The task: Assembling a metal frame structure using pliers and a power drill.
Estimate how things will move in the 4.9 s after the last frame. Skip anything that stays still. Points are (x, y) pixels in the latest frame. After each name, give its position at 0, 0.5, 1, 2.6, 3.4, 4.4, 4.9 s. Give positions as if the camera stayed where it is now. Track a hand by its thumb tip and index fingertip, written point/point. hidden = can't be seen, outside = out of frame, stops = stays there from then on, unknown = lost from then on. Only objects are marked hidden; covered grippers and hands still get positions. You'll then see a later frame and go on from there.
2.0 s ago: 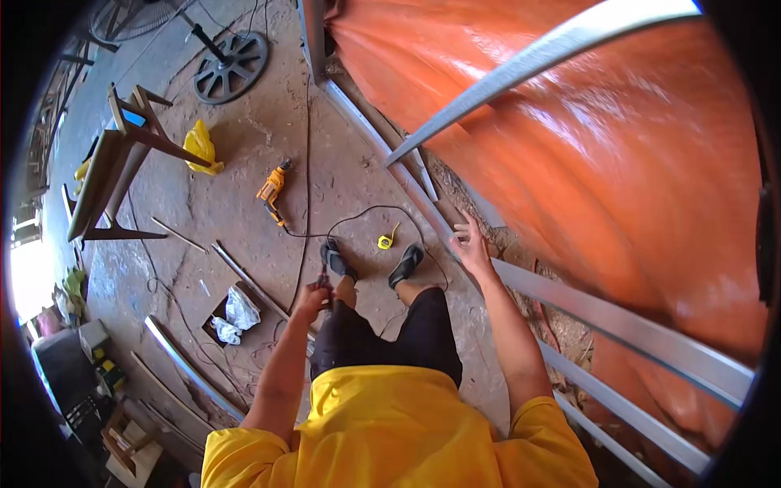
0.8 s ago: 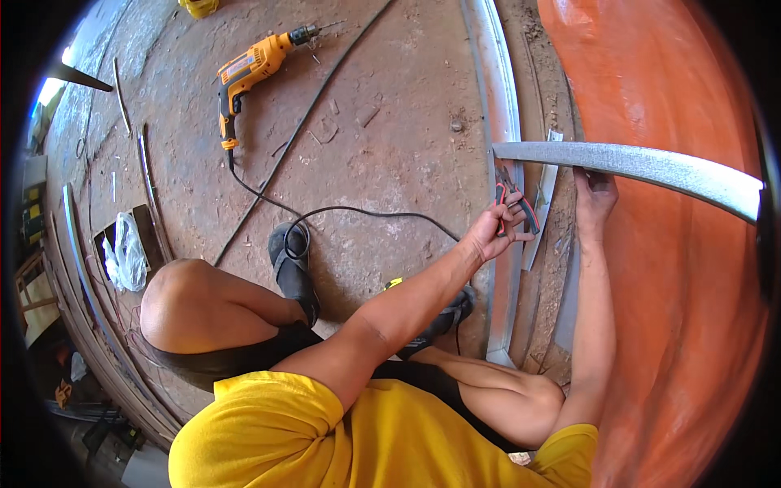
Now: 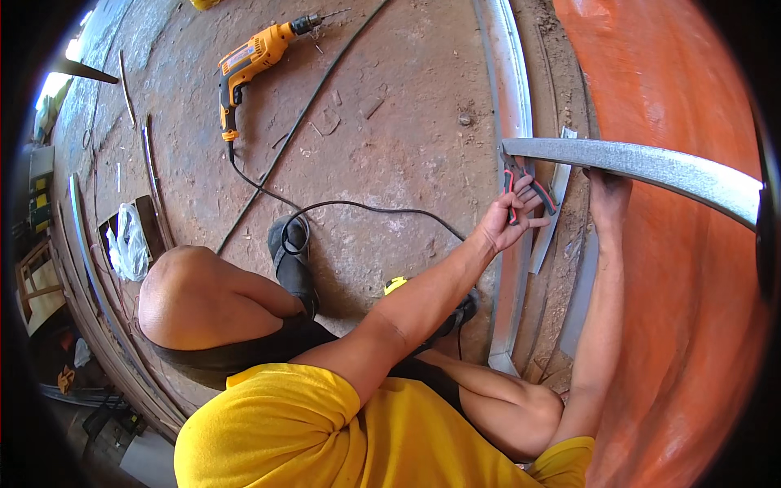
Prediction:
long galvanized metal stud: (641, 162) (630, 166) (629, 167) (626, 143) (567, 51) (557, 53) (568, 92)
left hand: (522, 204)/(531, 175) (522, 194)/(528, 173) (514, 186)/(519, 186) (515, 193)/(526, 175) (508, 205)/(522, 181) (524, 202)/(530, 177) (511, 198)/(516, 189)
right hand: (593, 160)/(592, 156) (591, 166)/(594, 151) (594, 164)/(598, 147) (575, 154)/(578, 147) (562, 147)/(566, 132) (569, 155)/(571, 137) (572, 156)/(573, 130)

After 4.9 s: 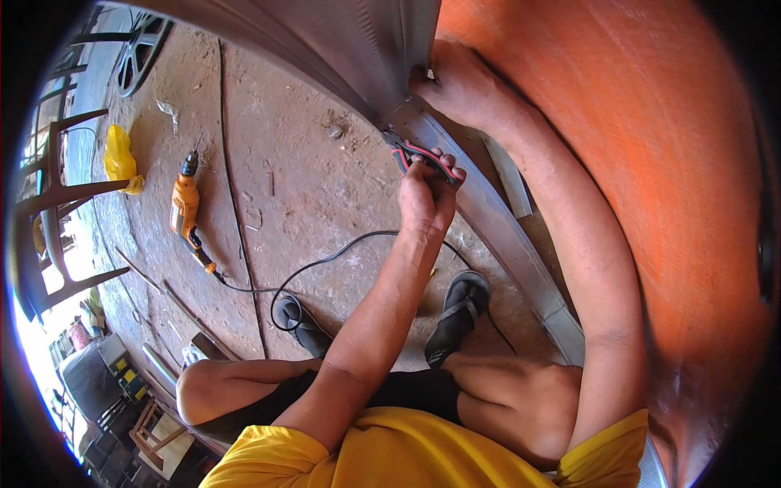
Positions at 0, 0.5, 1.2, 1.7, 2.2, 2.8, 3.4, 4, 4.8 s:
red and black pliers: (415, 155) (393, 159) (361, 186) (356, 195) (356, 195) (356, 195) (356, 195) (339, 182) (356, 146)
long galvanized metal stud: (336, 37) (331, 31) (341, 7) outside outside (398, 2) (406, 9) (400, 7) outside
left hand: (427, 165)/(425, 151) (405, 177)/(411, 165) (355, 186)/(328, 160) (353, 94)/(358, 68) (370, 106)/(353, 87) (369, 101)/(363, 92) (368, 100)/(362, 85) (357, 185)/(352, 181) (382, 142)/(396, 137)
right hand: (419, 79)/(392, 54) (406, 83)/(398, 65) (357, 80)/(364, 58) (357, 59)/(377, 43) (359, 43)/(384, 43) (370, 48)/(393, 43) (372, 48)/(393, 43) (374, 45)/(393, 39) (376, 42)/(393, 35)

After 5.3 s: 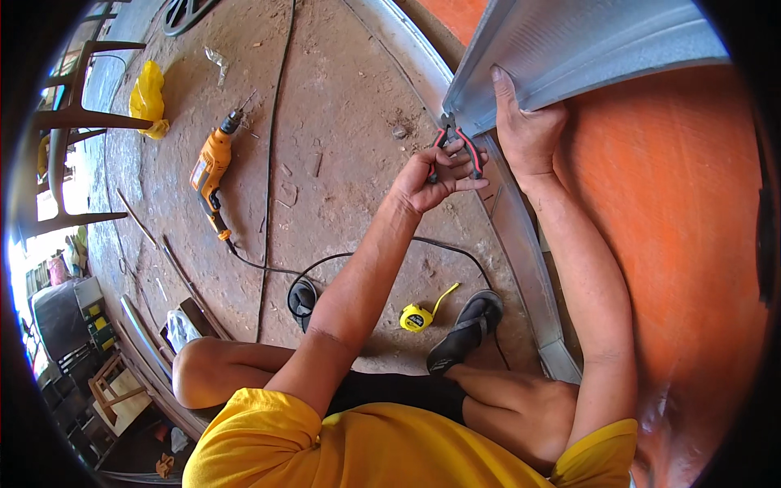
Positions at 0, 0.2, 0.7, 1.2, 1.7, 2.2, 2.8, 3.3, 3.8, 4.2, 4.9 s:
red and black pliers: (454, 144) (447, 135) (441, 132) (431, 130) (442, 141) (448, 129) (435, 116) (440, 121) (453, 120) (425, 99) (464, 118)
long galvanized metal stud: (574, 43) (576, 42) (574, 50) (568, 53) (569, 54) (510, 55) (498, 56) (506, 48) (497, 47) (481, 45) (489, 51)
left hand: (449, 159)/(470, 140) (443, 151)/(467, 134) (438, 137)/(453, 131) (430, 138)/(436, 133) (436, 149)/(447, 151) (443, 146)/(448, 123) (420, 123)/(434, 107) (431, 138)/(440, 122) (433, 135)/(435, 125) (414, 115)/(416, 104) (434, 133)/(429, 115)
right hand: (495, 74)/(505, 76) (495, 73)/(504, 76) (496, 73)/(504, 79) (491, 74)/(505, 76) (495, 71)/(503, 76) (489, 69)/(499, 69) (478, 72)/(493, 62) (482, 96)/(486, 34) (486, 82)/(479, 41) (478, 74)/(475, 41) (476, 71)/(475, 44)

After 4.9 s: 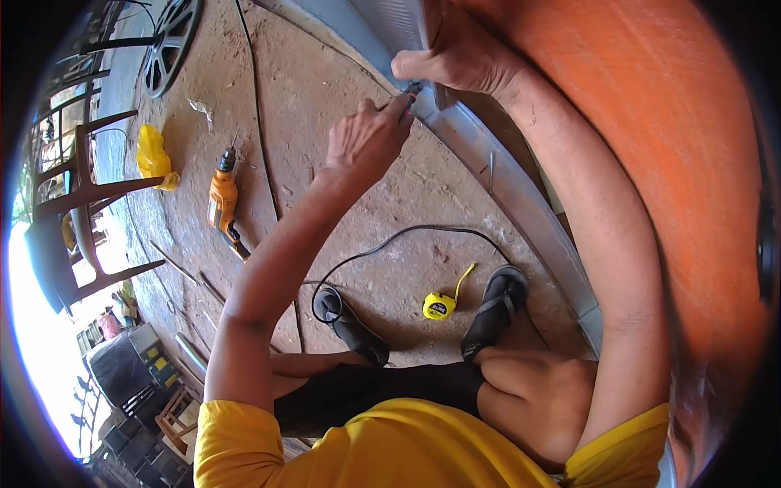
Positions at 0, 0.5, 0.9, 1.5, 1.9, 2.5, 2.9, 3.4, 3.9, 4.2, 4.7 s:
red and black pliers: (406, 96) (373, 115) (381, 113) (396, 103) (387, 99) (376, 87) (372, 82) (352, 135) (334, 170) (333, 180) (331, 199)
long galvanized metal stud: (400, 20) (399, 19) (400, 20) (404, 21) (404, 20) (397, 25) (397, 26) (395, 28) (418, 17) (392, 12) (351, 9)
left hand: (403, 118)/(394, 101) (362, 152)/(360, 129) (373, 148)/(371, 134) (387, 133)/(381, 127) (375, 118)/(370, 116) (351, 100)/(349, 95) (351, 92)/(350, 86) (340, 161)/(345, 150) (340, 198)/(331, 179) (389, 164)/(354, 108) (404, 109)/(394, 93)
right hand: (394, 46)/(385, 19) (387, 40)/(381, 16) (389, 39)/(384, 17) (389, 42)/(388, 24) (394, 46)/(394, 30) (409, 49)/(426, 39) (406, 40)/(414, 26) (425, 59)/(421, 42) (439, 49)/(423, 23) (431, 53)/(409, 30) (425, 57)/(396, 33)

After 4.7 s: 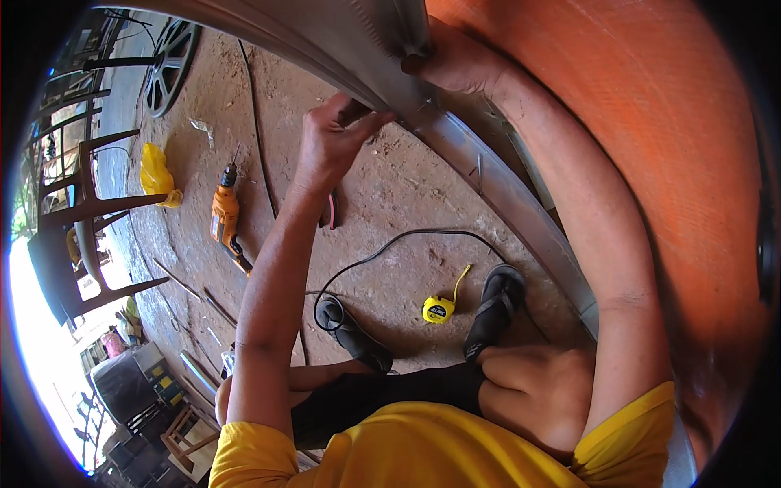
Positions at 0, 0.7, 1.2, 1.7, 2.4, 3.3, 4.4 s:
red and black pliers: (330, 210) (330, 210) (330, 210) (330, 210) (336, 188) (433, 186) (418, 157)
long galvanized metal stud: (336, 30) (305, 26) (393, 50) (424, 26) (433, 39) stops
left hand: (389, 118)/(380, 104) (392, 124)/(382, 110) (397, 120)/(385, 93) (357, 172)/(348, 152) (358, 189)/(352, 188) (454, 181)/(470, 186) (447, 143)/(466, 143)
right hand: (404, 69)/(378, 50) (401, 68)/(378, 53) (431, 65)/(414, 45) (450, 68)/(446, 61) (462, 124)/(464, 106) (477, 190)/(480, 181) (460, 171)/(454, 123)

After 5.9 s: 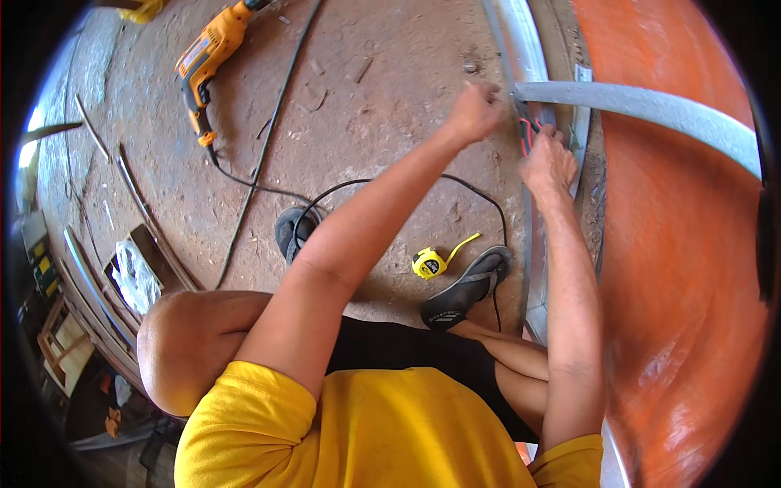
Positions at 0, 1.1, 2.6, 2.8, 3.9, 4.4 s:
red and black pliers: (530, 131) (505, 109) (523, 124) (535, 133) stops
long galvanized metal stud: (644, 105) (644, 7) (625, 98) stops
left hand: (496, 103)/(493, 91) (546, 92)/(543, 76) (213, 49)/(184, 25) (195, 80)/(172, 90) (214, 78)/(220, 83) (209, 68)/(225, 63)
right hand: (534, 152)/(548, 134) (508, 136)/(516, 134) (532, 155)/(547, 133) stops

